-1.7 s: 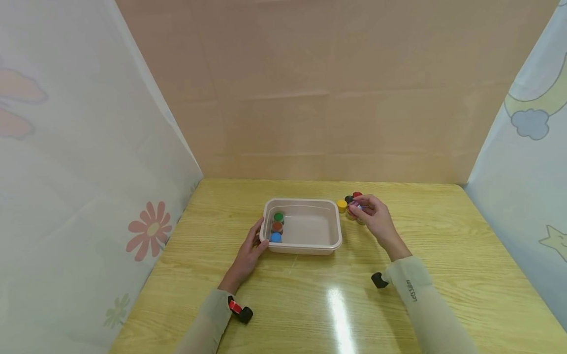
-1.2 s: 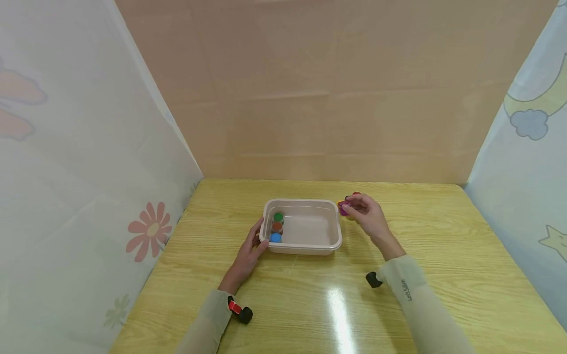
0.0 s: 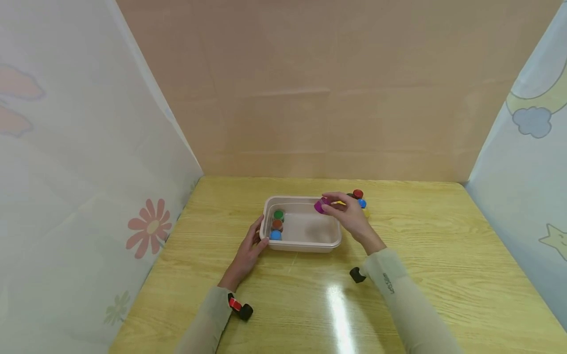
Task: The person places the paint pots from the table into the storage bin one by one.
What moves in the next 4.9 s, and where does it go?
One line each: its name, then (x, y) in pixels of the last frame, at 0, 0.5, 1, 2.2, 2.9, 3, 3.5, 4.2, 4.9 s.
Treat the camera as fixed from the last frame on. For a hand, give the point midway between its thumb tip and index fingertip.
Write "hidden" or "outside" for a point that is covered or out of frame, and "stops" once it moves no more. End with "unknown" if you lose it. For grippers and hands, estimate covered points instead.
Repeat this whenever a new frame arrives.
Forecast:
purple paint pot: (322, 206) (310, 206) (299, 205) (292, 214) stops
right hand: (328, 202) (315, 204) (304, 204) (295, 215) (295, 220) (295, 221) (295, 222) (296, 219) (325, 198)

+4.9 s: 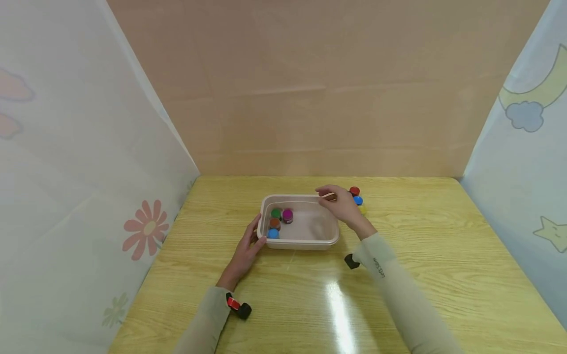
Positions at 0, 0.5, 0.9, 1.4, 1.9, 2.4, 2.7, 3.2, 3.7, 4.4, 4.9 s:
ochre paint pot: (363, 209) (363, 209) (363, 209) (361, 211) (361, 212) (362, 211) (363, 211) (366, 206) (370, 199) (359, 191) (357, 187)
right hand: (322, 196) (356, 191) (368, 198) (366, 205) (366, 208) (367, 208) (369, 207) (371, 200) (377, 194) (370, 186) (361, 183)

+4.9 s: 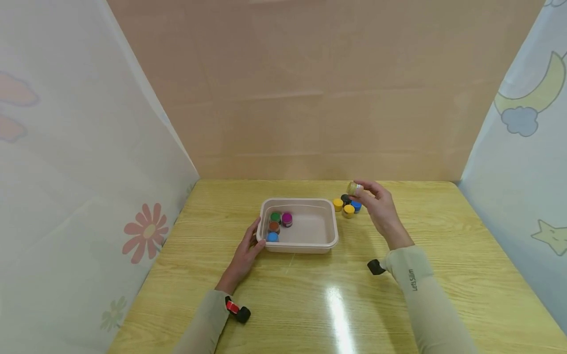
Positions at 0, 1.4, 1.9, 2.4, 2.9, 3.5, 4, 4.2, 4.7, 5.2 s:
ochre paint pot: (355, 190) (329, 202) (307, 206) (298, 211) (291, 221) (289, 225) stops
right hand: (360, 186) (329, 202) (310, 206) (300, 211) (292, 222) (291, 228) stops

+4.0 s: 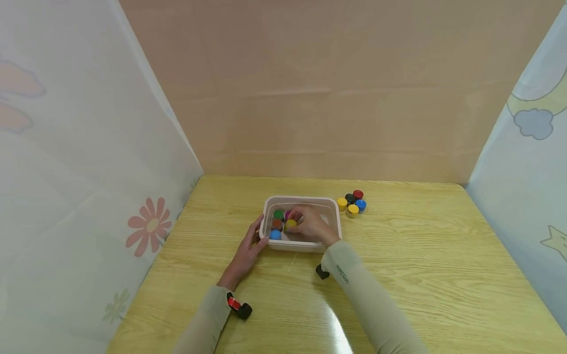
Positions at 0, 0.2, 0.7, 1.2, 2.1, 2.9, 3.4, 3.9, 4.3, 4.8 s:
right hand: (293, 227) (292, 227) (292, 227) (292, 227) (325, 205) (359, 208) (356, 214) (355, 216) (355, 215) (358, 209)

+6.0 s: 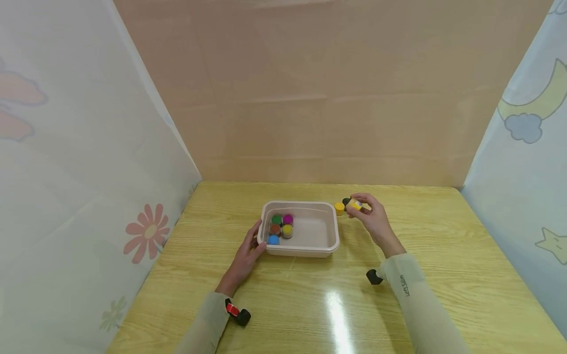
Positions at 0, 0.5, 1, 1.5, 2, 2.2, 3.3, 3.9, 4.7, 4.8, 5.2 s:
yellow paint pot: (354, 205) (351, 206) (343, 205) (327, 206) (313, 211) (309, 213) (289, 229) (287, 235) stops
right hand: (354, 204) (353, 203) (345, 202) (331, 205) (317, 210) (313, 211) (291, 229) (290, 236) (291, 240) stops

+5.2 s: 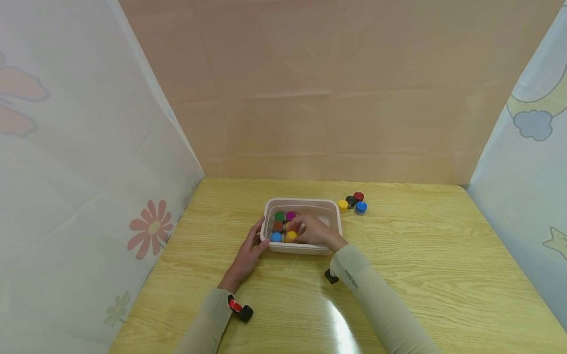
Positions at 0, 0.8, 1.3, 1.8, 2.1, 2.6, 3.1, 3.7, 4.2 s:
right hand: (293, 239) (292, 240) (292, 240) (297, 231) (316, 208) (357, 188) (367, 195) (368, 203) (368, 204)

